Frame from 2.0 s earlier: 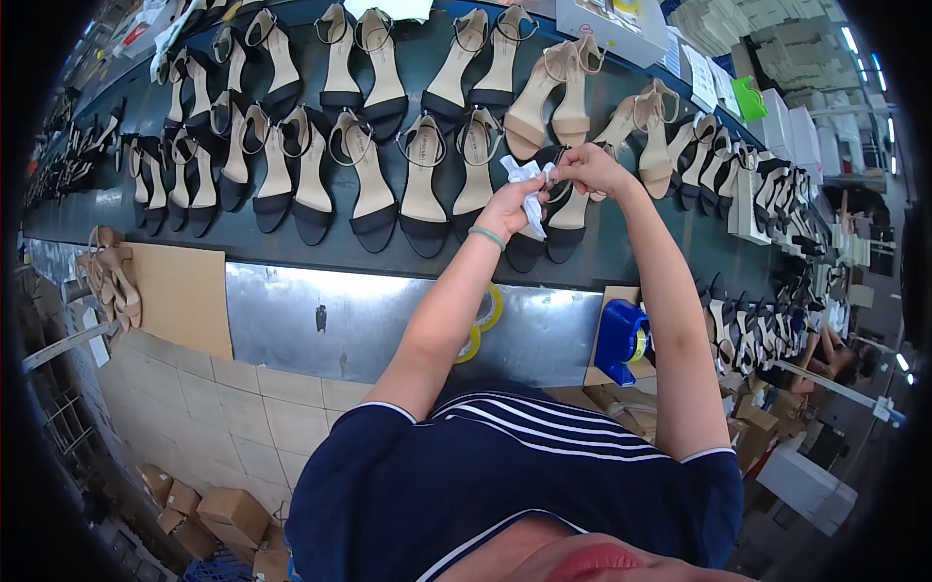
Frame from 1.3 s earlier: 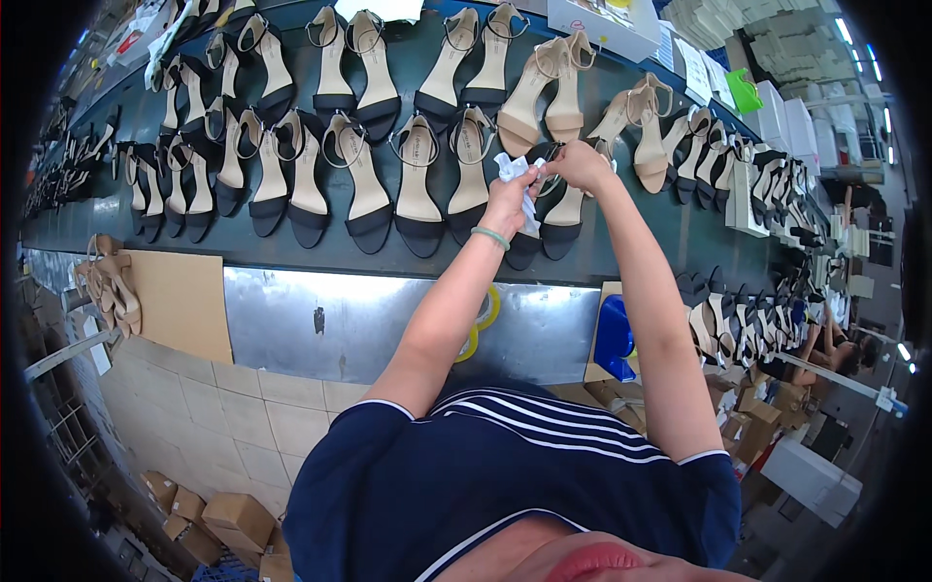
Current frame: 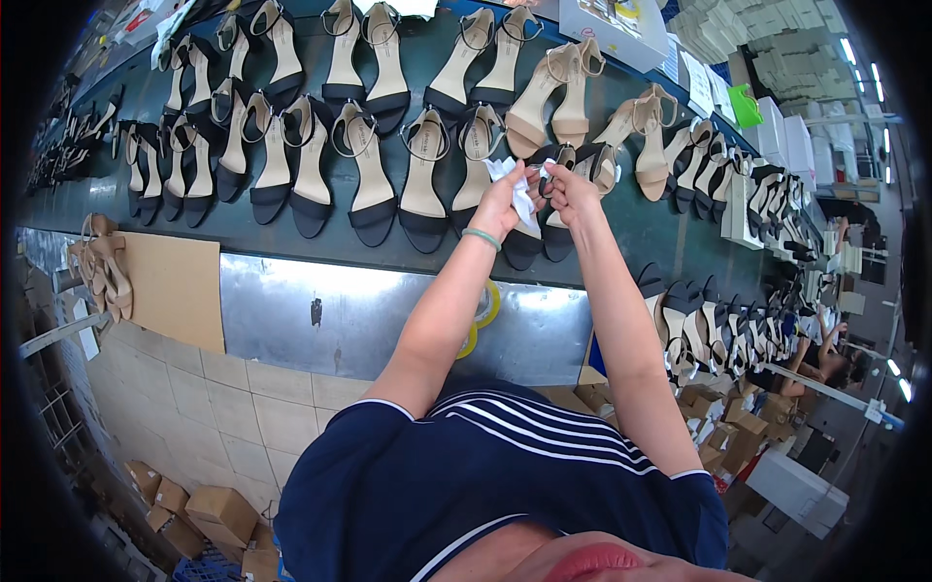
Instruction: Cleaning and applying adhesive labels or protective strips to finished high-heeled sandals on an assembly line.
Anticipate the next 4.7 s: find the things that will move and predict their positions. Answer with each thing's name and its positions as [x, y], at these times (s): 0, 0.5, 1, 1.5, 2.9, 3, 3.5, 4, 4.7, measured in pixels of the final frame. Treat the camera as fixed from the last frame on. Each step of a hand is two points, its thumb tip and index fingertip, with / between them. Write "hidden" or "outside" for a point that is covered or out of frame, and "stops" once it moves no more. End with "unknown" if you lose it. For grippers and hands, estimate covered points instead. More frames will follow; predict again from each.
bunch of white tissue papers: [515, 186] [519, 161] [543, 179] [524, 160] [479, 303] [476, 297] [407, 250] [409, 193] [452, 174]
white tissue paper strip: hidden hidden hidden hidden [547, 274] [540, 279] [477, 263] [466, 208] [535, 152]
left hand: [525, 165]/[533, 171] [542, 160]/[541, 161] [545, 175]/[548, 167] [547, 168]/[543, 167] [507, 296]/[502, 287] [513, 296]/[505, 285] [437, 259]/[456, 252] [445, 212]/[452, 201] [465, 170]/[474, 150]
right hand: [548, 164]/[557, 175] [549, 167]/[553, 175] [574, 157]/[541, 165] [582, 179]/[558, 178] [575, 261]/[574, 262] [566, 268]/[566, 268] [507, 255]/[498, 252] [479, 210]/[478, 195] [544, 151]/[546, 156]

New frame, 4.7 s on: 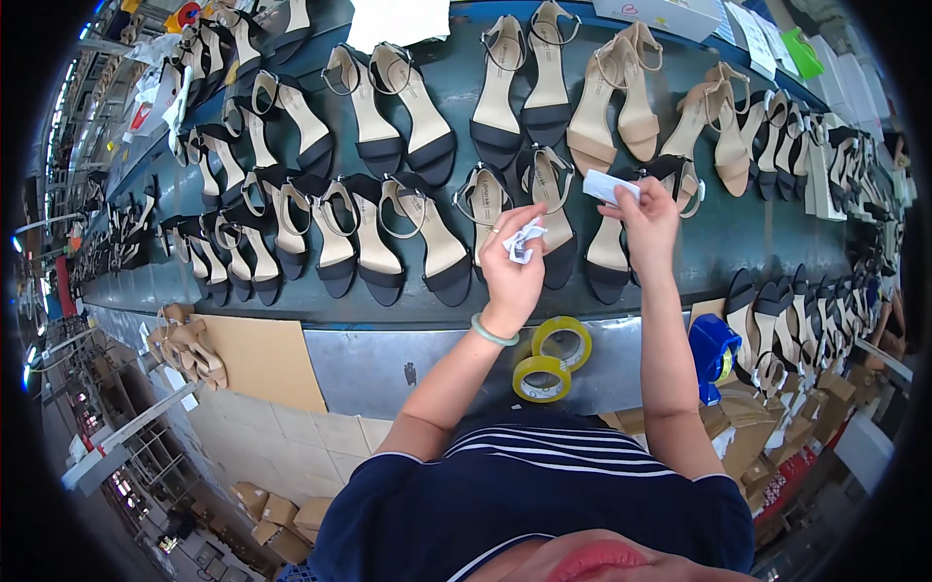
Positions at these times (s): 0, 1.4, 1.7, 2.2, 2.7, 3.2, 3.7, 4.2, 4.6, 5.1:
bunch of white tissue papers: [523, 240] [476, 211] [423, 299] [404, 370] [444, 448] [480, 408] [486, 410] [509, 413] [502, 417] [495, 403]
white tissue paper strip: [610, 188] [533, 207] [506, 291] [491, 373] [520, 406] [516, 390] [523, 393] [531, 392] [528, 396] [531, 400]
black ankle-strap sandal: [488, 218] [502, 234] [460, 309] [435, 377] [430, 393] stops
black ankle-strap sandal: [550, 212] [549, 225] [495, 322] [484, 385] [487, 408] [499, 407] [504, 414] stops
left hand: [536, 231]/[542, 208] [494, 212]/[492, 212] [448, 300]/[449, 293] [425, 367]/[423, 361] [453, 435]/[456, 425] [510, 408]/[494, 385] [517, 405]/[508, 395] [521, 407]/[516, 398] [518, 418]/[518, 402] [521, 403]/[514, 401]
right hand: [620, 185]/[623, 190] [546, 203]/[546, 197] [517, 293]/[519, 288] [496, 374]/[500, 371] [528, 400]/[527, 390] [521, 383]/[523, 383] [534, 387]/[537, 386] [530, 394]/[528, 389] stops

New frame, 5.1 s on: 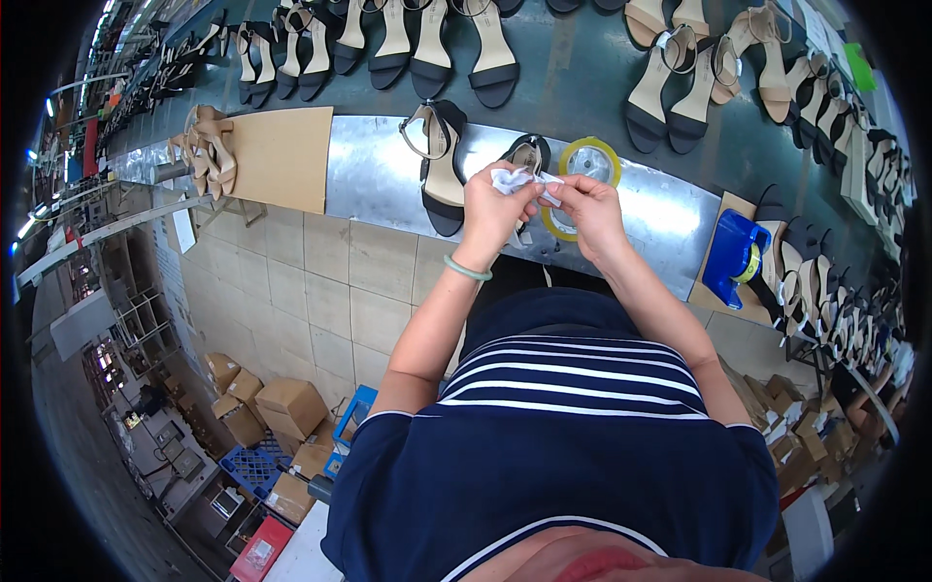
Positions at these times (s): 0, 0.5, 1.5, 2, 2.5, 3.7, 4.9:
bunch of white tissue papers: [510, 180] [517, 190] [495, 188] [498, 214] [499, 188] [486, 176] [480, 165]
white tissue paper strip: [549, 189] [552, 194] [528, 177] [530, 177] [533, 182] [515, 169] [503, 157]
black ankle-strap sandal: [521, 183] [523, 184] [517, 180] [520, 177] [524, 188] [533, 205] [525, 196]
left hand: [539, 187]/[531, 184] [540, 193]/[539, 185] [530, 185]/[526, 182] [504, 203]/[508, 176] [530, 191]/[530, 184] [515, 182]/[509, 170] [505, 172]/[497, 160]
right hand: [552, 186]/[548, 181] [553, 192]/[550, 192] [539, 180]/[537, 180] [542, 184]/[543, 186] [537, 181]/[536, 183] [741, 299]/[732, 293] [714, 308]/[714, 310]

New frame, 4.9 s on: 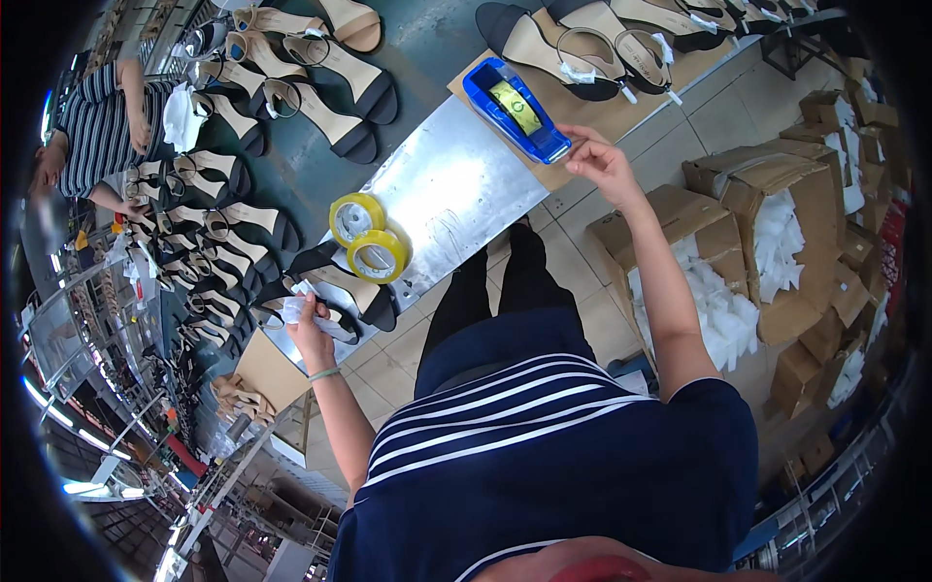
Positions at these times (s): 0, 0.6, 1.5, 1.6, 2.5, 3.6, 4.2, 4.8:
bunch of white tissue papers: [296, 308] [305, 302] [319, 295] [318, 295] [314, 294] [316, 310] stops
white tissue paper strip: [303, 288] [297, 279] [311, 288] [314, 284] [323, 273] [330, 277] [318, 281] [313, 283]
black ankle-strap sandal: [347, 285] [342, 294] [312, 316] [314, 313] [322, 302] [316, 300] [309, 298] [306, 302]
left hand: [310, 295]/[306, 291] [317, 287]/[314, 282] [324, 287]/[326, 274] [322, 288]/[325, 274] [316, 286]/[323, 277] [314, 299]/[319, 287] [313, 300]/[314, 294] [312, 302]/[307, 295]
right hand: [572, 169]/[577, 170] [573, 157]/[578, 160] [306, 306]/[310, 296] [313, 297]/[317, 287] [330, 278]/[346, 255] [324, 275]/[333, 270] [328, 278]/[330, 273] [329, 282]/[323, 279]

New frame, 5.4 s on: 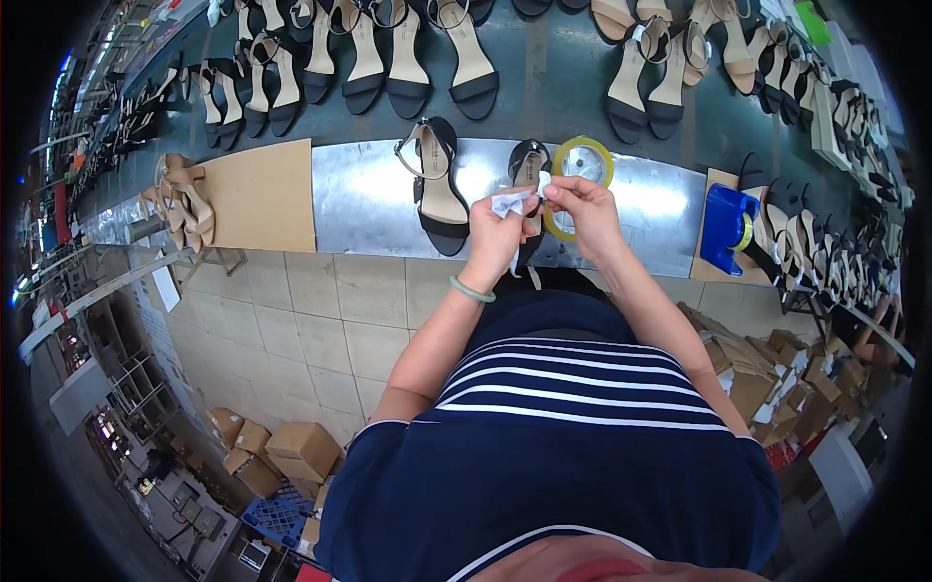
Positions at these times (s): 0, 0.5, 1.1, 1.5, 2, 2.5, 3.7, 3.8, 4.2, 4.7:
bunch of white tissue papers: [508, 205] [511, 212] [503, 174] [532, 148] [584, 175] [616, 206] [640, 213] [637, 210] [613, 230] [553, 236]
white tissue paper strip: [545, 183] [548, 187] [566, 180] hidden hidden hidden hidden hidden hidden hidden
white tissue paper strip: hidden hidden hidden hidden hidden hidden [683, 250] [678, 245] [665, 249] [612, 251]
left hand: [535, 199]/[536, 190] [540, 206]/[543, 196] [519, 175]/[537, 127] [521, 109]/[543, 92] [544, 139]/[631, 153] [594, 170]/[630, 142] [672, 235]/[663, 221] [669, 226]/[663, 216] [640, 235]/[647, 234] [593, 246]/[591, 218]
right hand: [553, 188]/[546, 182] [560, 191]/[554, 187] [577, 179]/[575, 167] [570, 189]/[572, 187] [593, 193]/[596, 189] [628, 230]/[629, 227] [683, 239]/[685, 231] [690, 247]/[690, 237] [687, 257]/[683, 255] [623, 253]/[613, 240]

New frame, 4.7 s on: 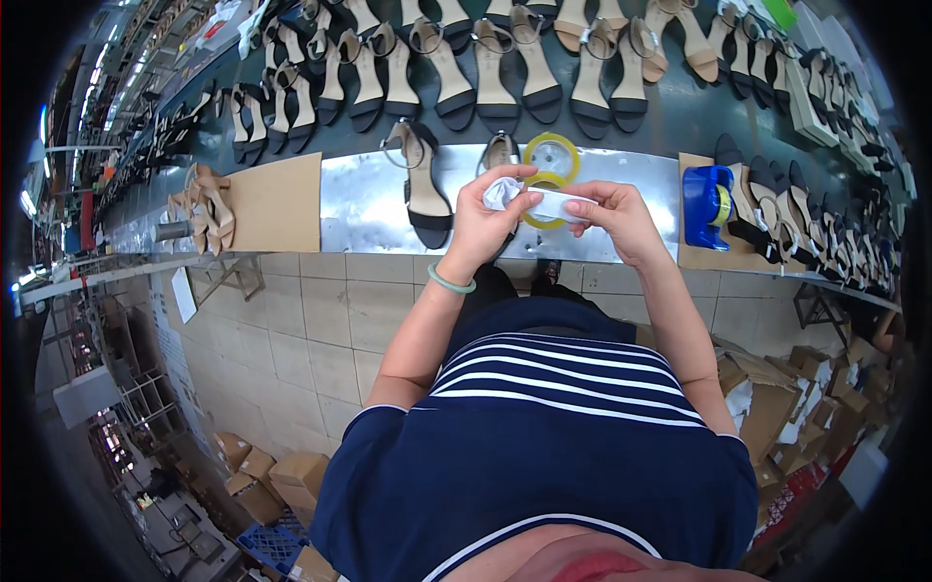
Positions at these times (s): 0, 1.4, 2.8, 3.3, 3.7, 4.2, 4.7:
bunch of white tissue papers: [502, 194] [383, 177] [373, 175] [371, 178] [374, 183] [370, 167] [370, 169]
white tissue paper strip: [561, 205] [409, 158] [399, 155] [399, 156] [393, 153] [397, 149] [389, 158]
left hand: [541, 200]/[536, 177] [391, 160]/[403, 162] [389, 158]/[394, 158] [383, 160]/[392, 158] [381, 163]/[380, 152] [382, 152]/[391, 151] [379, 154]/[387, 151]
right hand: [570, 204]/[564, 198] [409, 152]/[412, 154] [394, 154]/[400, 156] [397, 156]/[403, 158] [392, 154]/[396, 155] [389, 150]/[395, 148] [392, 149]/[382, 146]

